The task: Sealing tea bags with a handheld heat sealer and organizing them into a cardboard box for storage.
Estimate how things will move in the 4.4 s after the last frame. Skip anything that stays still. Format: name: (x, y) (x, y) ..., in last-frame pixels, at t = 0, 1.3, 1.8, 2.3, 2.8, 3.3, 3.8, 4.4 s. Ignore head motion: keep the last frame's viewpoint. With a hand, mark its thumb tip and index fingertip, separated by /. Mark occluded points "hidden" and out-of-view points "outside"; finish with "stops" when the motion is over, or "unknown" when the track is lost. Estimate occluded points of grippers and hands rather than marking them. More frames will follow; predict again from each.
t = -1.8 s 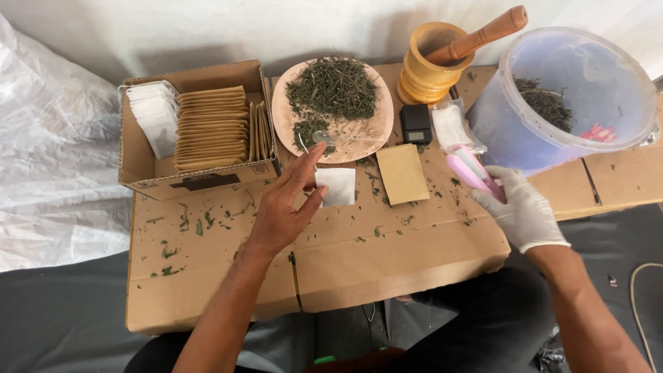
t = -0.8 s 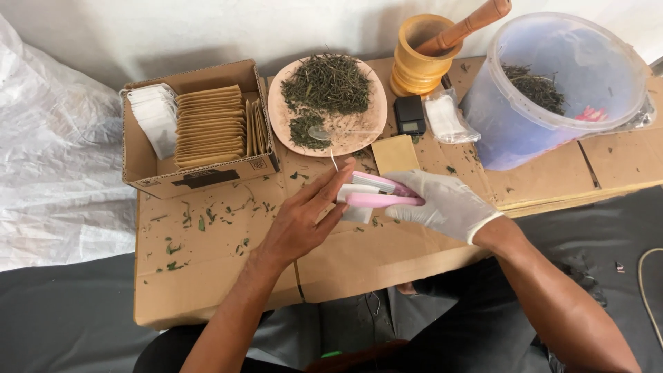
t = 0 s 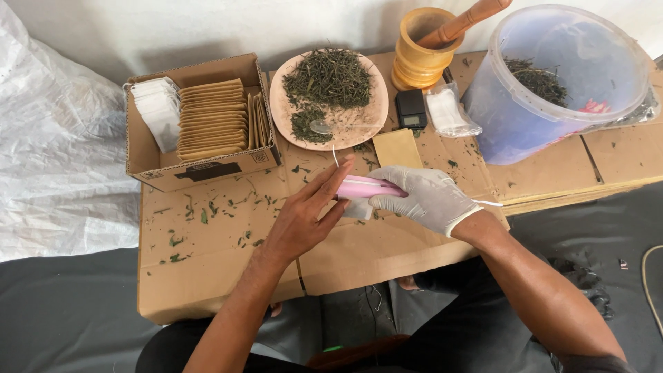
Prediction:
pink handheld heat sealer: (381, 188) (350, 183) (352, 184) (362, 177) (360, 177) (361, 176) (361, 176) (367, 139)
white tea bag with string: (356, 205) hidden hidden (338, 186) (339, 191) (341, 190) (340, 189) (345, 154)
left hand: (347, 198)/(354, 161) (325, 193)/(325, 170) (329, 195)/(330, 167) (332, 186)/(326, 173) (349, 184)/(344, 177) (343, 182)/(343, 181) (346, 183)/(342, 180) (355, 151)/(350, 144)
right hand: (367, 204)/(370, 179) (350, 196)/(341, 171) (352, 196)/(347, 178) (350, 192)/(350, 170) (353, 188)/(351, 173) (352, 187)/(351, 176) (354, 187)/(353, 175) (363, 143)/(363, 131)

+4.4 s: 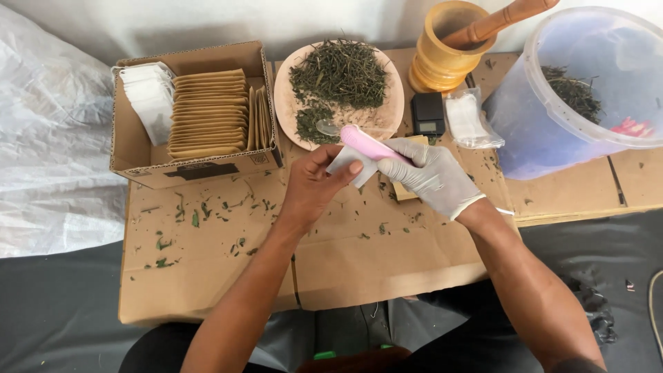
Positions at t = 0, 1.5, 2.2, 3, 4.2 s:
left hand: (365, 164)/(360, 155) (364, 167)/(362, 165) (357, 161)/(356, 158) stops
right hand: (374, 156)/(374, 141) (378, 158)/(376, 147) (375, 158)/(376, 146) (373, 168)/(377, 150) (370, 170)/(375, 150)

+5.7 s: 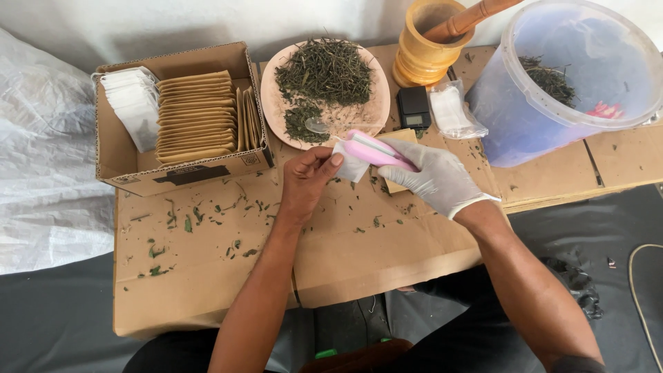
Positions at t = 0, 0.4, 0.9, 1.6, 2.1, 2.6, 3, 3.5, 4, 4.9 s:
pink handheld heat sealer: (385, 155) (449, 132) (464, 152) (457, 154) (459, 161) stops
white tea bag with string: (350, 163) (350, 160) (346, 157) (341, 154) (339, 153) (342, 154) (356, 169) (357, 173) (357, 176) (399, 122)
brown kraft paper sachet: (399, 159) (399, 159) (399, 159) (399, 159) (399, 159) (397, 153) (383, 153) (358, 177) (357, 181) (344, 158)
left hand: (340, 153)/(344, 157) (338, 152)/(341, 154) (334, 152)/(336, 153) (331, 146)/(334, 146) (329, 145)/(333, 146) (329, 149)/(334, 147) (346, 165)/(350, 159) (349, 164)/(351, 162) (351, 166)/(353, 167) (329, 152)/(339, 147)
right hand: (369, 171)/(377, 140) (429, 150)/(446, 116) (450, 170)/(463, 145) (440, 173)/(461, 136) (401, 192)/(402, 173) (411, 177)/(410, 167) (400, 137)/(399, 127) (373, 143)/(360, 112) (348, 161)/(340, 133) (427, 107)/(409, 112)

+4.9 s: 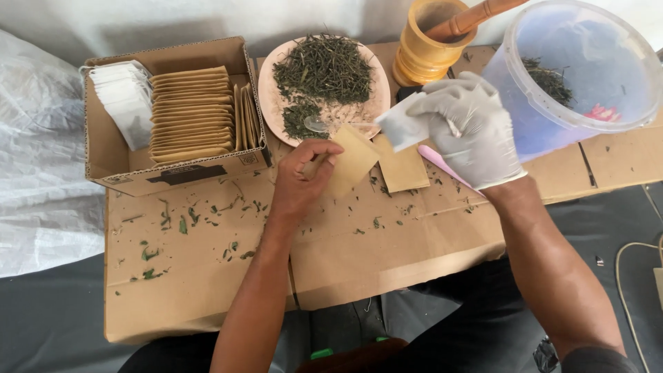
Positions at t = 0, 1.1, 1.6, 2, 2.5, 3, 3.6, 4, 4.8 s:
white tea bag with string: (404, 124) hidden (370, 206) (372, 213) hidden hidden (383, 168) (371, 166) (348, 157)
brown kraft paper sachet: (347, 161) (340, 169) (348, 190) (351, 195) (355, 190) (354, 192) (348, 187) (352, 188) (344, 178)
left hand: (332, 154)/(342, 149) (341, 167)/(329, 179) (336, 170)/(332, 181) (351, 181)/(344, 182) (363, 207)/(376, 144) (367, 204)/(371, 155) (372, 202)/(353, 150) (379, 206)/(354, 144) (371, 189)/(335, 132)
right hand: (432, 110)/(414, 115) (344, 186)/(354, 181) (347, 185)/(358, 194) (359, 196)/(355, 182) (364, 195)/(367, 186) (361, 195)/(368, 185) (384, 161)/(381, 148) (369, 158)/(368, 149) (352, 164)/(342, 155)

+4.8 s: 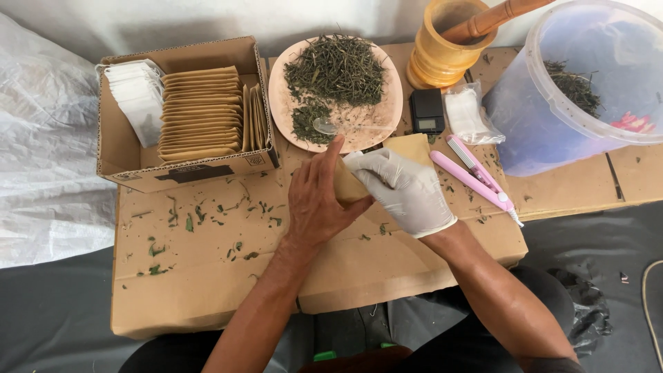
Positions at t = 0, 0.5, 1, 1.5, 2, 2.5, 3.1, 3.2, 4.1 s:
white tea bag with string: (354, 162) (353, 166) (353, 172) (354, 170) (351, 179) hidden hidden hidden hidden
left hand: (378, 195)/(342, 135) (372, 183)/(337, 136) (366, 188)/(345, 148) (365, 187)/(351, 154) (356, 181)/(345, 159) (361, 188)/(356, 163) (305, 158)/(324, 143) (303, 157)/(312, 140) (316, 163)/(335, 170)
right hand: (358, 169)/(348, 159) (357, 174)/(358, 158) (359, 176)/(356, 165) (362, 176)/(361, 169) (346, 191)/(342, 179) (342, 210)/(340, 194) (357, 194)/(351, 171) (362, 199)/(353, 173) (355, 204)/(336, 177)

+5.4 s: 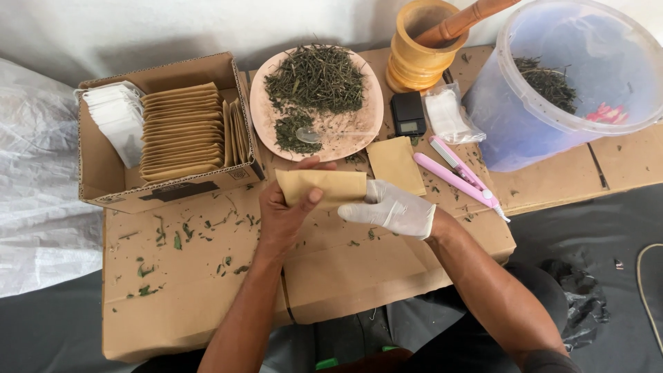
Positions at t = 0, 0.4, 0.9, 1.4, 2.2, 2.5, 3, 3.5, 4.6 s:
pink handheld heat sealer: (459, 176) (459, 176) (459, 176) (459, 176) (459, 176) (459, 176) (459, 176) (447, 166) (396, 191)
brown kraft paper sachet: (322, 188) (333, 180) (337, 188) (317, 169) (340, 215) (328, 201) (329, 211) (315, 189) (329, 194)
left hand: (322, 191)/(317, 159) (317, 187)/(316, 171) (322, 198)/(325, 189) (301, 182)/(312, 185) (342, 201)/(337, 191) (324, 183)/(323, 180) (321, 182)/(319, 173) (297, 169)/(305, 168) (308, 180)/(317, 152)
right hand: (343, 213)/(324, 190) (343, 200)/(325, 174) (342, 214)/(324, 184) (348, 178)/(346, 159) (350, 202)/(362, 198) (345, 186)/(348, 182) (340, 188)/(345, 195) (434, 178)/(451, 144) (394, 211)/(392, 170)

